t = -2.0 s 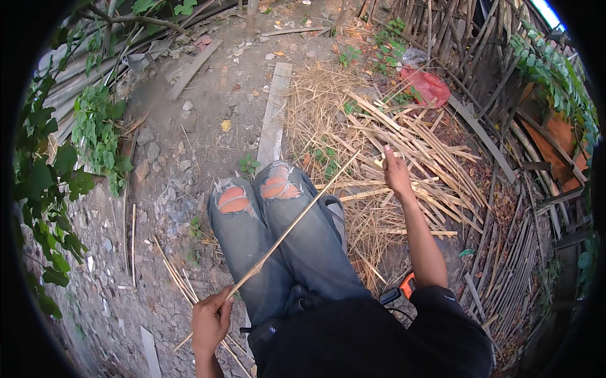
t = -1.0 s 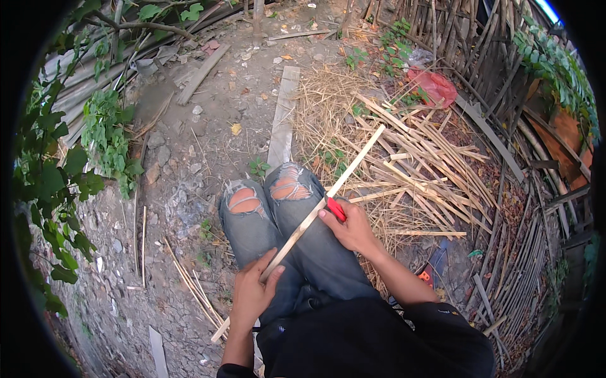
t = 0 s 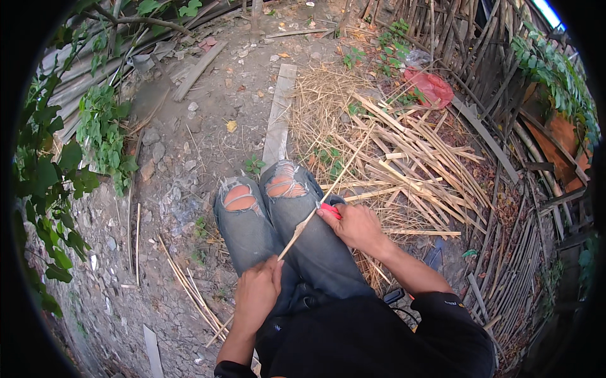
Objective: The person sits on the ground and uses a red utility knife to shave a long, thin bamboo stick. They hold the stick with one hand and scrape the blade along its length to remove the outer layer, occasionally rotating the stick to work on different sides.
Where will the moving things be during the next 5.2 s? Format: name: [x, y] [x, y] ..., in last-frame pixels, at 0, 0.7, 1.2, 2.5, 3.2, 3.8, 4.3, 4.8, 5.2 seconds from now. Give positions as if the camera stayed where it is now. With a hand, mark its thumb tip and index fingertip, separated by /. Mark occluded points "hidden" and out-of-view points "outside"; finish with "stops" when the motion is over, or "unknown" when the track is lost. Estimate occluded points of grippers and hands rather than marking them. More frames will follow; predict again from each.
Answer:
red utility knife: [330, 211] [344, 203] [335, 205] [364, 183] [342, 203] [368, 182] [375, 183] [329, 218] [387, 173]
thin shaved bamboo stick: [303, 225] [292, 239] [286, 242] [260, 264] [263, 262] [267, 260] [279, 250] [303, 224] [295, 233]
left hand: [279, 264]/[274, 260] [268, 277]/[264, 272] [262, 280]/[258, 274] [230, 300]/[231, 292] [233, 300]/[232, 287] [237, 298]/[235, 286] [251, 288]/[248, 275] [281, 263]/[276, 250] [271, 271]/[268, 257]
right hand: [318, 219]/[339, 226] [336, 204]/[352, 214] [323, 214]/[341, 220] [358, 180]/[369, 198] [332, 202]/[350, 213] [355, 181]/[365, 201] [363, 181]/[374, 201] [319, 222]/[339, 225] [373, 171]/[383, 189]

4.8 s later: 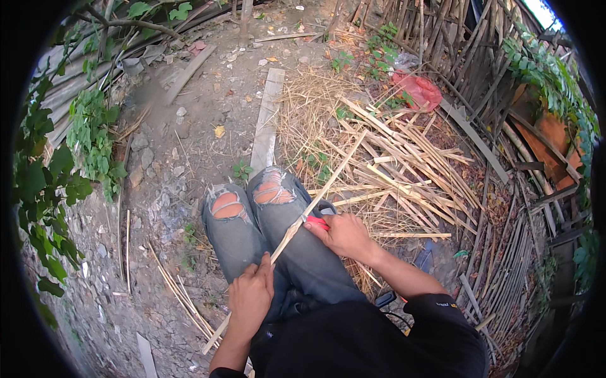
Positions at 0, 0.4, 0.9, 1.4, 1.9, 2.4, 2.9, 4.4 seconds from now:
red utility knife: [318, 223] [376, 177] [318, 214] [340, 201] [372, 173] [309, 227] [310, 224] [321, 209]
thin shaved bamboo stick: [293, 230] [284, 239] [299, 215] [297, 220] [286, 232] [291, 227] [278, 245] [288, 231]
left hand: [271, 269]/[266, 256] [261, 277]/[258, 264] [283, 249]/[278, 238] [276, 258]/[272, 246] [265, 269]/[263, 256] [274, 263]/[271, 250] [253, 290]/[250, 275] [269, 270]/[264, 264]
right hand: [309, 227]/[328, 230] [362, 176]/[372, 193] [308, 218]/[327, 223] [332, 197]/[344, 211] [358, 172]/[367, 192] [300, 230]/[319, 237] [300, 225]/[320, 234] [296, 218]/[318, 220]

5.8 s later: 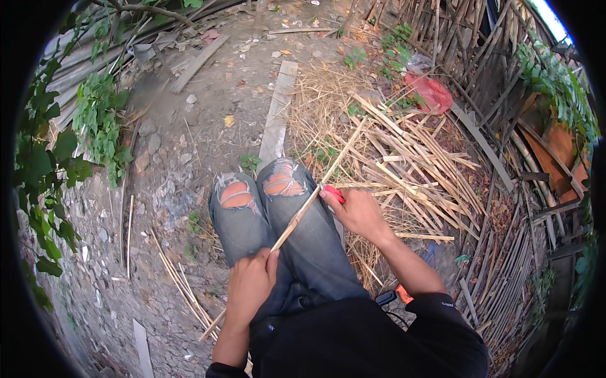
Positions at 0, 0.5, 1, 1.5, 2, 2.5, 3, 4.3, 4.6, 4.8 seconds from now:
red utility knife: [334, 195] [313, 222] [350, 177] [335, 199] [324, 213] [334, 191] [356, 175] [342, 193] [349, 193] [381, 167]
thin shaved bamboo stick: [294, 221] [291, 226] [270, 245] [259, 253] [252, 258] [245, 263] [244, 265] [240, 263] stops
left hand: [275, 253]/[268, 260] [267, 262]/[261, 263] [245, 281]/[240, 278] [231, 289]/[228, 285] [223, 294]/[221, 288] [218, 296]/[216, 289] [215, 299]/[213, 289] [211, 296]/[210, 288] stops
right hand: [318, 202]/[339, 211] [312, 215]/[333, 220] [332, 186]/[348, 200] [332, 193]/[349, 205] [324, 201]/[343, 213] [330, 191]/[348, 202] [342, 179]/[355, 197] [342, 185]/[353, 200] [345, 186]/[355, 202] [364, 162]/[369, 184]

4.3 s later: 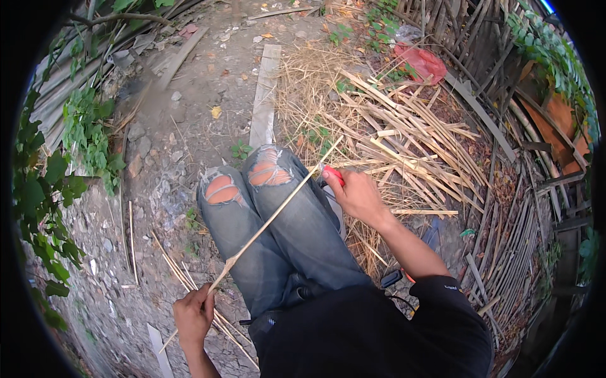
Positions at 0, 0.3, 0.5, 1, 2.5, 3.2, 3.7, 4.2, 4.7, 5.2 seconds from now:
red utility knife: [334, 175] [341, 174] [374, 144] [373, 142] [516, 192] [515, 283] [439, 105] [377, 142] [444, 25] [410, 52]
thin shaved bamboo stick: [236, 257] [235, 257] [233, 258] [236, 257] [171, 197] [204, 306] [195, 293] [192, 280] [182, 278] [162, 274]
wide flat bamboo strip: [407, 164] [407, 164] [407, 164] [407, 164] [407, 164] [407, 164] [407, 164] [407, 164] [381, 46] [249, 122]
left hand: [211, 293]/[208, 285] [211, 295]/[209, 287] [209, 295]/[207, 285] [210, 293]/[207, 281] [179, 288]/[188, 294] [229, 335]/[221, 340] [224, 306]/[210, 301] [204, 289]/[197, 282] [167, 182]/[157, 169] [233, 182]/[211, 152]
right hand: [333, 167]/[347, 182] [336, 168]/[349, 184] [355, 140]/[362, 163] [367, 130]/[362, 151] [545, 185]/[529, 166] unknown

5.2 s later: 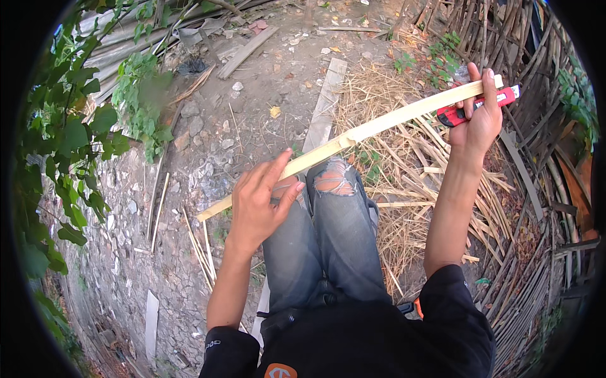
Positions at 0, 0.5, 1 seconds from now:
red utility knife: [476, 106] [412, 150] [436, 163]
wide flat bamboo strip: [348, 140] [351, 170] [350, 176]
left hand: [300, 186]/[287, 153] [317, 206]/[313, 187] [354, 239]/[351, 216]
right hand: [492, 73]/[478, 73] [406, 125]/[394, 116] [441, 133]/[430, 138]

